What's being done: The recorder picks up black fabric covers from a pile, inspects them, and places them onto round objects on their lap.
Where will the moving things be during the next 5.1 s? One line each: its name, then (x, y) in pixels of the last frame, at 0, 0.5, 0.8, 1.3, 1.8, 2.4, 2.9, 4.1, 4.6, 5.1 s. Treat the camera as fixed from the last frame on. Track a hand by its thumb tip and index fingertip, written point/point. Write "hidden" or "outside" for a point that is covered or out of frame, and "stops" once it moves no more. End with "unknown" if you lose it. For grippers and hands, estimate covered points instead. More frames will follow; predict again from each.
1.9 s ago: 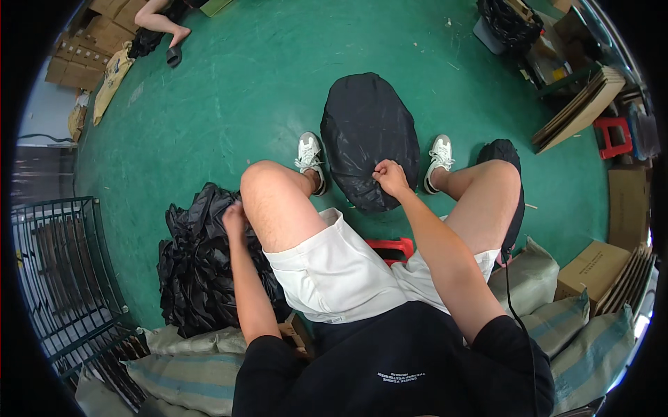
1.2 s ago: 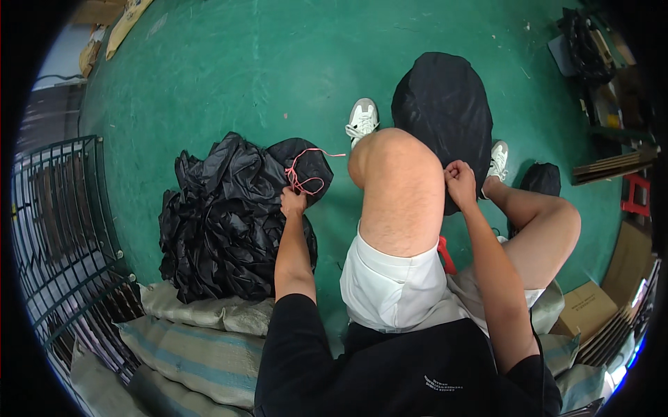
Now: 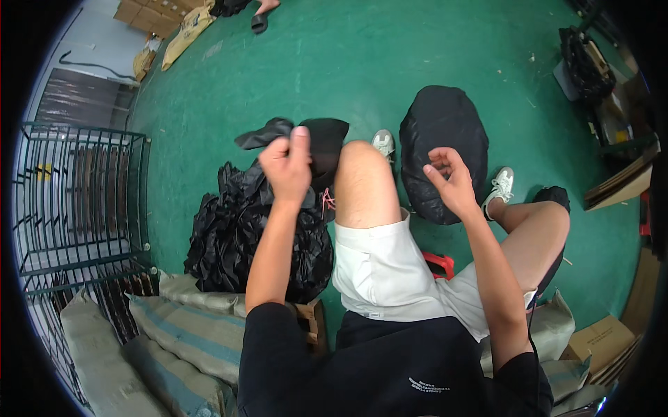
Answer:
black fabric cover: (313, 142) (503, 147) (494, 155) (489, 176) (477, 150) (474, 153) (478, 141) (477, 168) (489, 174) (495, 187)
left hand: (302, 129)/(302, 156) (496, 197)/(486, 189) (462, 128)/(448, 102) (466, 146)/(468, 131) (441, 128)/(448, 112) (445, 138)/(447, 131) (421, 108)/(427, 93) (414, 100)/(457, 121) (427, 105)/(436, 116) (473, 143)/(476, 151)
right hand: (427, 169)/(431, 156) (508, 141)/(506, 132) (520, 161)/(511, 138) (490, 164)/(497, 139) (509, 154)/(515, 143) (510, 155)/(513, 141) (540, 148)/(540, 138) (545, 160)/(527, 141) (559, 152)/(546, 142) (546, 150)/(534, 146)

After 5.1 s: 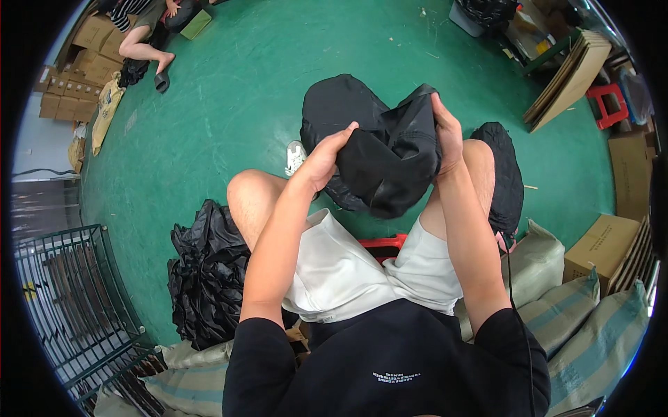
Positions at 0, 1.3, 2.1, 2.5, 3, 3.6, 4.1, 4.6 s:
black fabric cover: (390, 156) (361, 159) (361, 155) (333, 156) (356, 143) (352, 129) (375, 112) (383, 118)
left hand: (351, 124)/(362, 130) (289, 121)/(314, 122) (276, 144)/(309, 126) (248, 136)/(281, 122) (249, 135)/(274, 120) (255, 126)/(271, 105) (275, 117)/(303, 97) (308, 114)/(324, 107)
right hand: (431, 95)/(413, 97) (410, 151)/(385, 129) (424, 113)/(396, 108) (399, 128)/(393, 121) (439, 97)/(422, 104) (446, 107)/(423, 95) (458, 88)/(441, 75) (458, 87)/(443, 74)

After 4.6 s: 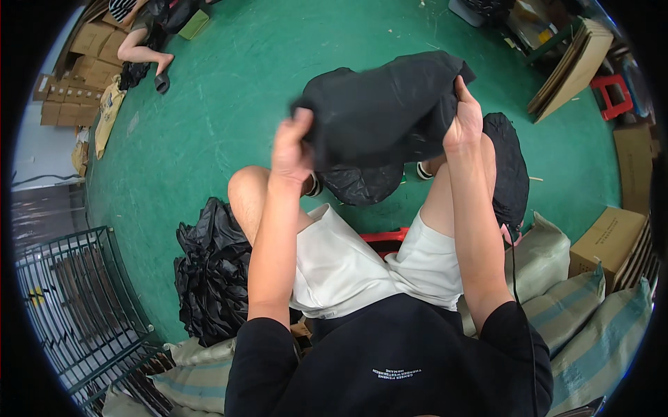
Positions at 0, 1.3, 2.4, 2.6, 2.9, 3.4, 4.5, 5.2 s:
black fabric cover: (380, 111) (345, 116) (376, 111) (378, 105) (372, 84) (324, 31) (349, 133) (353, 133)
left hand: (303, 110)/(320, 101) (286, 112)/(296, 104) (306, 124)/(306, 114) (312, 106)/(320, 100) (304, 74)/(312, 74) outside (321, 164)/(320, 171) (328, 177)/(322, 180)
right hand: (458, 77)/(441, 64) (409, 87)/(396, 77) (439, 70)/(428, 70) (446, 69)/(429, 73) (438, 47)/(437, 51) outside (398, 158)/(401, 163) (394, 168)/(395, 173)

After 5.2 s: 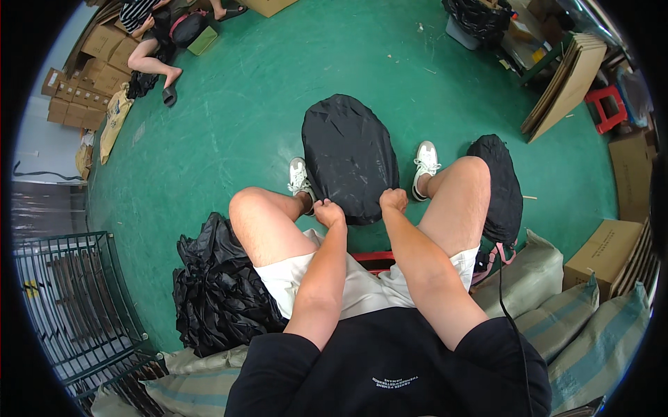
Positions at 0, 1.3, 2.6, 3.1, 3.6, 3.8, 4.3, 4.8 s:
black fabric cover: hidden (197, 255) (231, 242) (219, 241) (196, 197) (295, 117) (361, 85) (317, 89)
left hand: (326, 199)/(320, 201) (342, 255)/(349, 236) (255, 253)/(256, 251) (217, 239)/(214, 240) (192, 196)/(183, 191) (341, 211)/(347, 209) (330, 120)/(327, 125) (256, 109)/(274, 96)
right hand: (389, 190)/(389, 195) (374, 183)/(374, 183) (382, 191)/(382, 191) (371, 188)/(373, 188) (316, 164)/(313, 169) (341, 129)/(320, 140) (373, 119)/(368, 98) (342, 159)/(338, 154)

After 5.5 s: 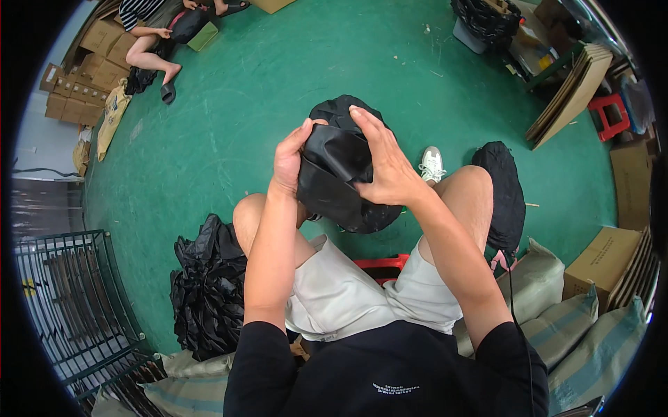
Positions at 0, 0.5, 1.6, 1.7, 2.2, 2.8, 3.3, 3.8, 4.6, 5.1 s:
black fabric cover: (334, 172) (363, 155) (355, 196) (360, 191) (336, 165) (371, 157) (387, 167) (382, 153) (372, 120) (363, 120)
left hand: (304, 120)/(325, 125) (355, 135)/(335, 120) (300, 129)/(339, 126) (284, 130)/(331, 124) (254, 121)/(289, 122) (305, 123)/(317, 137) (300, 157)/(320, 120) (300, 122)/(308, 100) (287, 113)/(308, 102) (307, 119)/(308, 102)
right hand: (357, 173)/(353, 116) (395, 122)/(397, 130) (402, 134)/(387, 132) (405, 126)/(383, 123) (401, 156)/(390, 145) (427, 137)/(406, 137) (468, 126)/(452, 118) (477, 116)/(428, 113) (464, 113)/(427, 95) (425, 122)/(410, 108)

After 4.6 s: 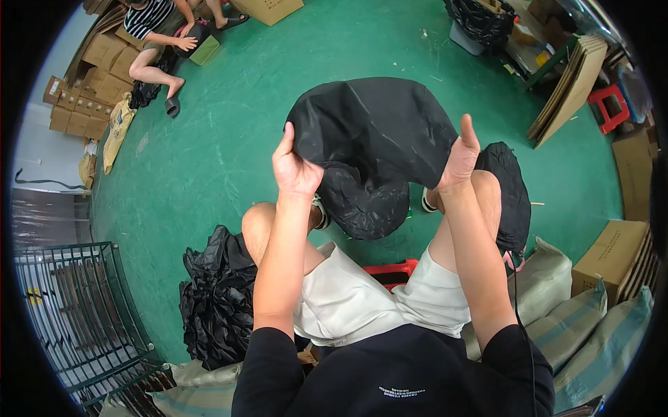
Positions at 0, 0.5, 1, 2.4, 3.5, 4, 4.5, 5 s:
black fabric cover: (373, 127) (364, 127) (379, 129) (348, 148) (353, 162) (357, 172) (361, 169) (360, 175)
left hand: (290, 124)/(310, 112) (310, 129)/(310, 112) (311, 126)/(313, 116) (308, 161)/(315, 167) (328, 195)/(321, 201) (337, 208)/(330, 217) (360, 175)/(339, 159) (352, 118)/(332, 109)
right hand: (462, 115)/(425, 100) (424, 126)/(410, 113) (449, 109)/(433, 104) (383, 140)/(386, 147) (398, 174)/(402, 178) (399, 183)/(401, 191) (405, 187)/(405, 194) (402, 194)/(403, 202)

